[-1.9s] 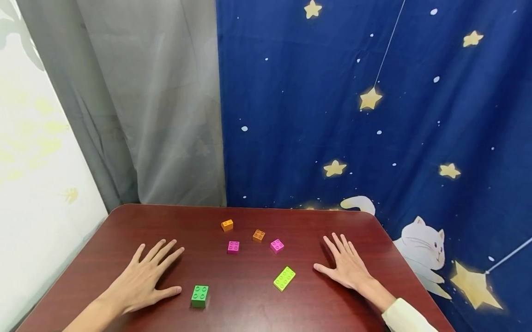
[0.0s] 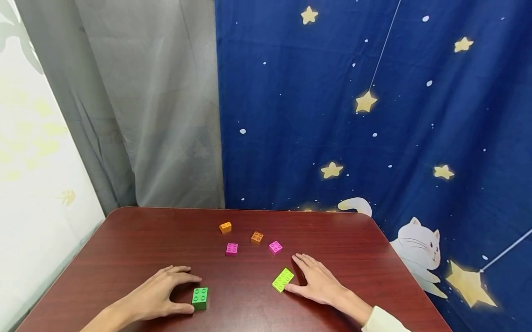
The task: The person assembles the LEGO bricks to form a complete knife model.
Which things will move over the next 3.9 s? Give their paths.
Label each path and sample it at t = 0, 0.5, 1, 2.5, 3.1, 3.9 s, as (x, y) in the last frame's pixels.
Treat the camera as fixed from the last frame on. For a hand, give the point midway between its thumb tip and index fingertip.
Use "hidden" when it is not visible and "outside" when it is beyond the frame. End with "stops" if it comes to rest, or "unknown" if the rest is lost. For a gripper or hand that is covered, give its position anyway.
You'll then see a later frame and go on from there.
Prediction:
dark green LEGO brick: (199, 298) (202, 296) (205, 290) (209, 282) stops
long lime green LEGO brick: (283, 279) (283, 279) (283, 278) (283, 281) (280, 282) (236, 267)
left hand: (193, 296) (196, 298) (200, 293) (204, 286) stops
right hand: (285, 272) (279, 277) (276, 279) (276, 283) (272, 284) (228, 272)

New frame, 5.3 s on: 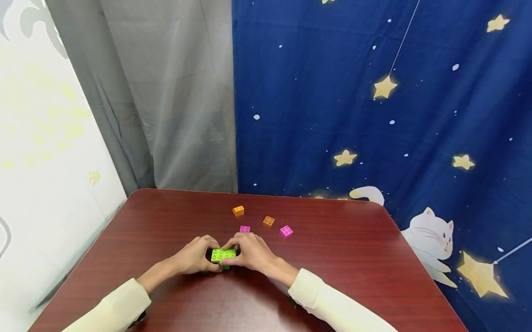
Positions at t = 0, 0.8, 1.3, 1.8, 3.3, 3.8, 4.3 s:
right hand: (215, 259) (216, 259) (218, 254) (218, 255) (261, 244) (276, 239) (285, 235)

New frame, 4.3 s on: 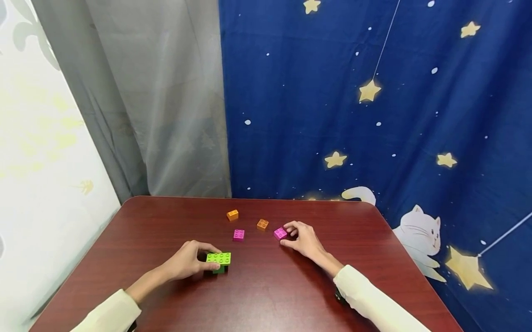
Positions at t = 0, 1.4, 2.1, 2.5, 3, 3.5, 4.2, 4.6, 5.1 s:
square pink LEGO brick: (280, 233) (277, 234) (258, 239) (242, 241) (231, 245) (220, 253) stops
right hand: (278, 237) (271, 236) (251, 241) (235, 242) (223, 249) (213, 256) stops

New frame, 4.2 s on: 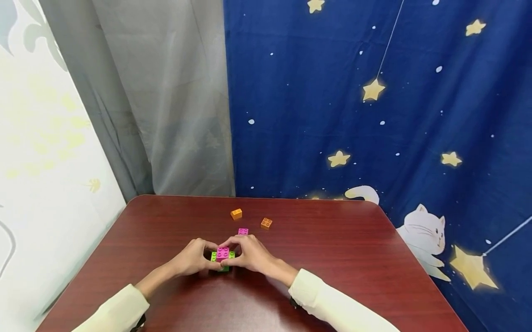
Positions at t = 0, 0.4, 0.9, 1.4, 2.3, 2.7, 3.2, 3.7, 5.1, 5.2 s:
square pink LEGO brick: (243, 232) (243, 232) (243, 232) (243, 232) (243, 232) (243, 232) (243, 232) (242, 234) (236, 241) (234, 241)
right hand: (215, 257) (215, 257) (217, 256) (218, 252) (225, 252) (238, 239) (242, 234) (235, 233) (227, 243) (225, 244)

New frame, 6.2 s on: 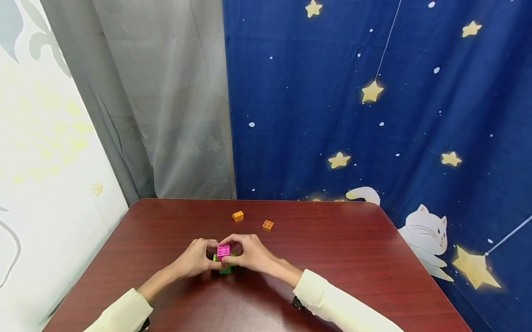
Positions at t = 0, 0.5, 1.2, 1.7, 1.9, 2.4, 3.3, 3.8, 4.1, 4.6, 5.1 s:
left hand: (221, 264) (222, 263) (222, 263) (221, 256) (220, 252) (223, 253) stops
right hand: (216, 255) (217, 254) (216, 257) (218, 255) (218, 254) (219, 253) (222, 256) (234, 251) (246, 243) (260, 230) (266, 224)

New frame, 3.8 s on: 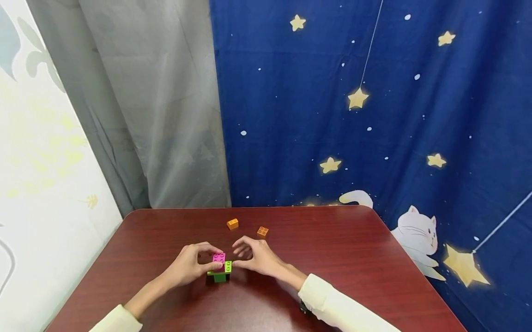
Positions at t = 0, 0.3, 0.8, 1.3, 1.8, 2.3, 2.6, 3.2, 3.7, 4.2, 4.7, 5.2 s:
square dark orange LEGO brick: (263, 231) (263, 231) (263, 231) (263, 231) (262, 231) (261, 231) (259, 232) (251, 236) (239, 240) (225, 245) (219, 250) (219, 253)
right hand: (228, 257) (241, 249) (255, 236) (260, 229) (257, 232) (256, 233) (254, 234) (246, 238) (232, 242) (218, 249) (213, 253) (211, 256)

